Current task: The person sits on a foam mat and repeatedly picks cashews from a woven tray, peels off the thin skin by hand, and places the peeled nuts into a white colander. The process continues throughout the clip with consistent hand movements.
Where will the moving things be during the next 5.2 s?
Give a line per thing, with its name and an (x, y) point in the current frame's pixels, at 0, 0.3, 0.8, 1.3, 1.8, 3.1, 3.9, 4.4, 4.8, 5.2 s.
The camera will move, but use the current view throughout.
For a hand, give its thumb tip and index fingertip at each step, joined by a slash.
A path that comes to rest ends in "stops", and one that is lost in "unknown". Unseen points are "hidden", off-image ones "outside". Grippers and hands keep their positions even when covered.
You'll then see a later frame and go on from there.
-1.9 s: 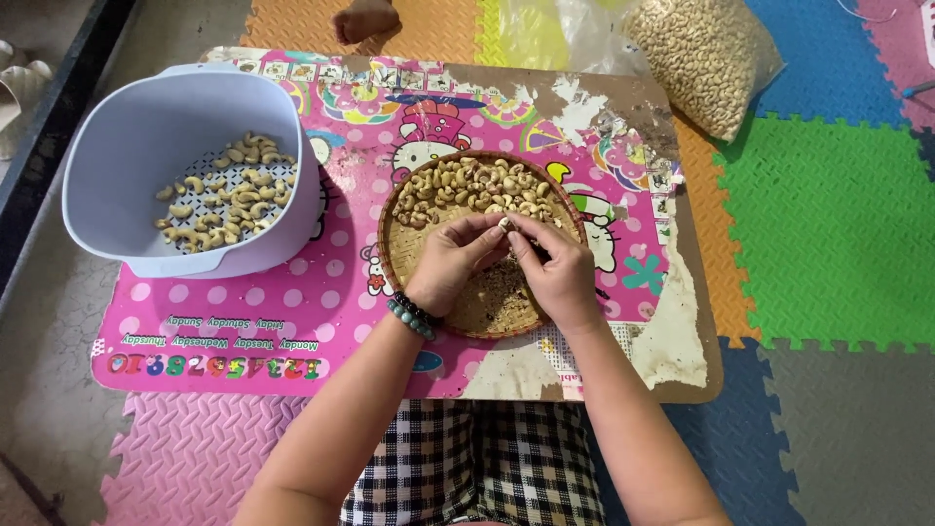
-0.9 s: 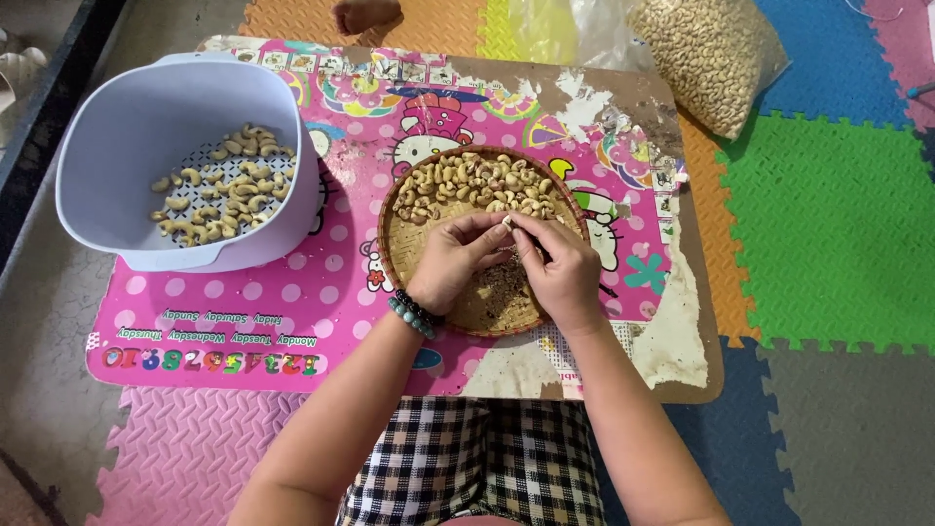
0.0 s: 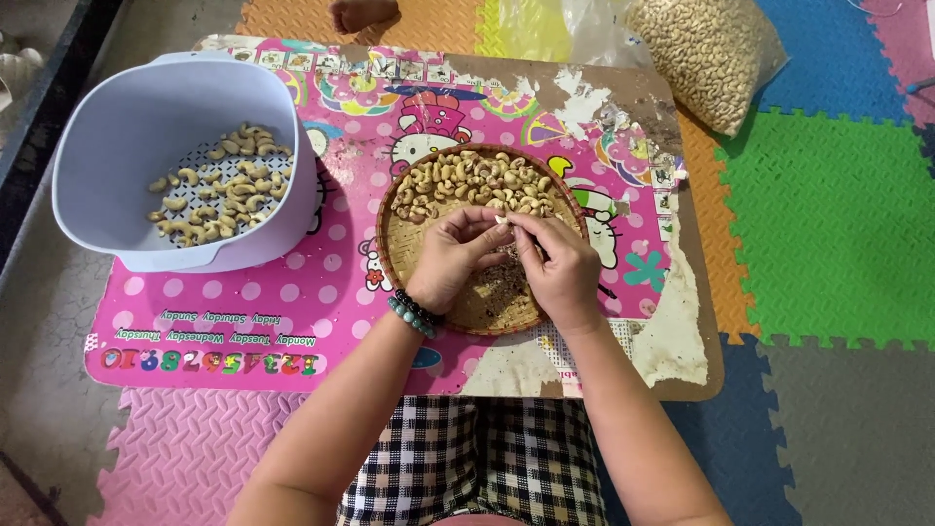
pale cashew nut: (501, 219) (501, 217) (501, 220) (501, 217) hidden (286, 147) stops
left hand: (505, 225)/(497, 216) (502, 222)/(497, 216) (505, 226)/(499, 216) (496, 222)/(498, 209) (307, 144)/(304, 133) (498, 232)/(500, 223) (506, 235)/(505, 232) (494, 228)/(498, 221) stops

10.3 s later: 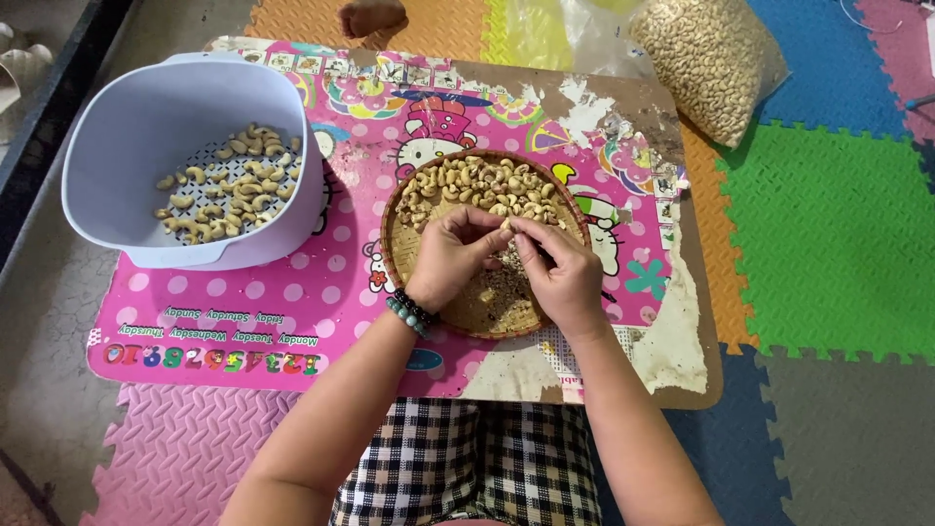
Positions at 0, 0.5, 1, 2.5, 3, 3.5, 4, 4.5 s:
left hand: (509, 232)/(498, 223) (504, 230)/(500, 214) (498, 226)/(503, 212) (498, 221)/(501, 205) (500, 225)/(500, 207) (498, 223)/(500, 210) stops

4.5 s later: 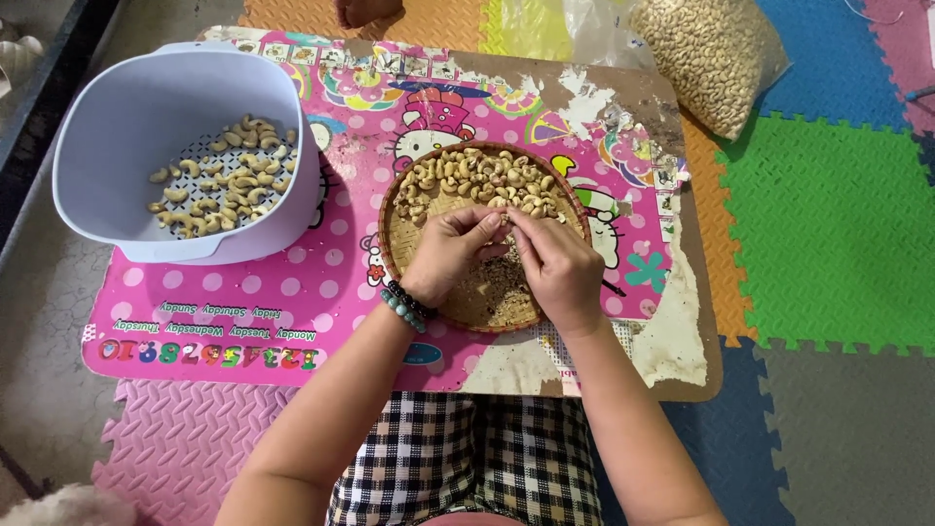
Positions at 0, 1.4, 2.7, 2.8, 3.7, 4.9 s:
small dark peeling knife: (544, 253) (542, 254) (549, 247) (558, 245) (570, 239) (553, 247)
left hand: (491, 217)/(499, 212) (489, 212)/(499, 217) (492, 207)/(490, 217) (489, 203)/(478, 205) (495, 233)/(507, 233) (485, 206)/(490, 209)
right hand: (522, 229)/(513, 210) (522, 232)/(511, 221) (523, 226)/(519, 205) (535, 221)/(532, 198) (550, 213)/(548, 191) (525, 226)/(517, 220)

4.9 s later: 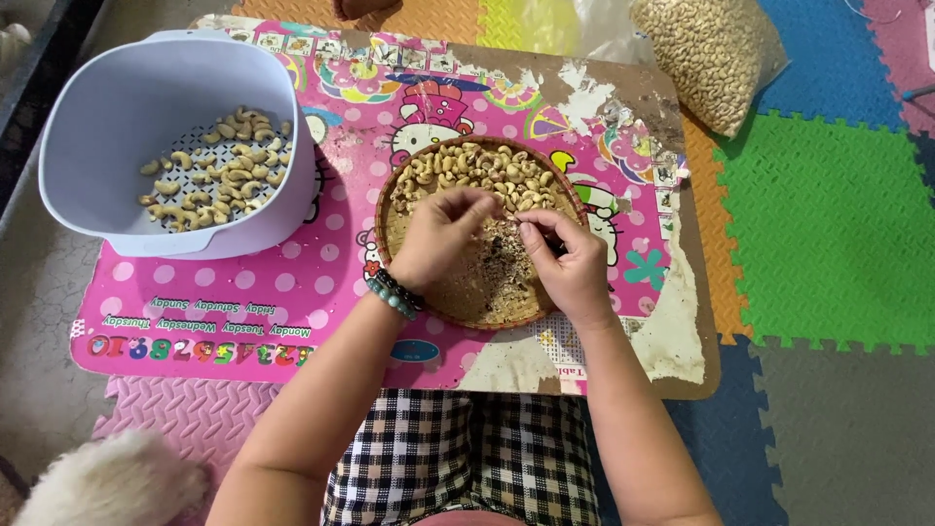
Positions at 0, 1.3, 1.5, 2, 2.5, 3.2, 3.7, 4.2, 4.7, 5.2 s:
pale cashew nut: (495, 200) (515, 215) (515, 215) (515, 219) (513, 211) (516, 215) (515, 214) (515, 215) hidden hidden
left hand: (487, 203)/(492, 205) (511, 226)/(506, 213) (511, 223)/(506, 210) (511, 225)/(507, 217) (503, 212)/(509, 212) (508, 219)/(511, 218) (508, 220)/(509, 217) (510, 222)/(508, 216) (453, 174)/(451, 160) (421, 169)/(429, 162)
right hand: (527, 223)/(520, 216) (531, 225)/(522, 208) (528, 226)/(521, 209) (533, 219)/(522, 206) (531, 221)/(522, 203) (539, 218)/(529, 207) (528, 220)/(521, 204) (531, 221)/(521, 210) (547, 215)/(540, 205) (550, 210)/(545, 198)

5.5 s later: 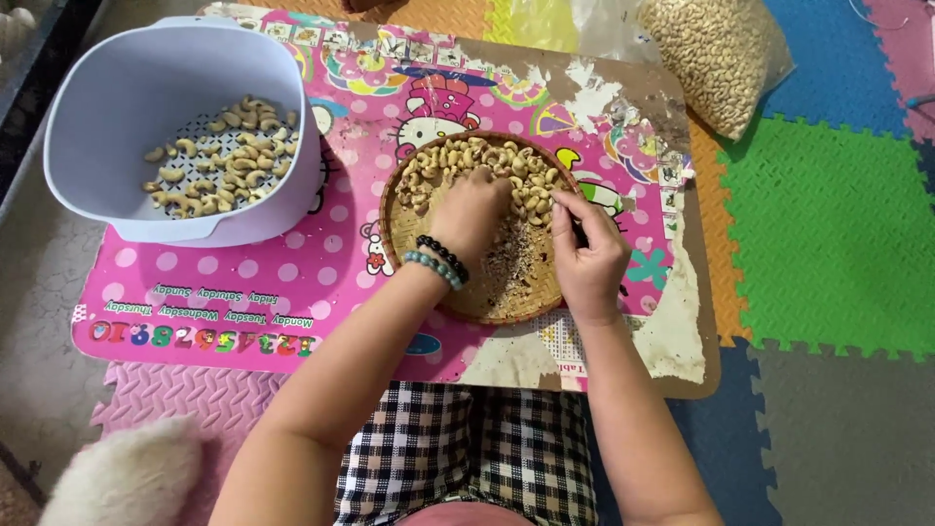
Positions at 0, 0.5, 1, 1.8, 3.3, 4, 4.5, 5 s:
small dark peeling knife: (579, 234) (564, 237) (559, 239) (560, 241) (561, 245) (564, 241) (561, 245) (569, 240)
left hand: (496, 204)/(500, 198) (513, 202)/(521, 193) (511, 201)/(516, 191) (513, 205)/(514, 197) (518, 200)/(524, 202) (519, 203)/(526, 190) (517, 205)/(525, 194) (519, 207)/(525, 201)
right hand: (561, 206)/(557, 192) (540, 215)/(534, 206) (532, 218)/(527, 208) (531, 225)/(526, 218) (545, 220)/(538, 203) (539, 221)/(536, 205) (543, 218)/(535, 207) (552, 217)/(542, 206)

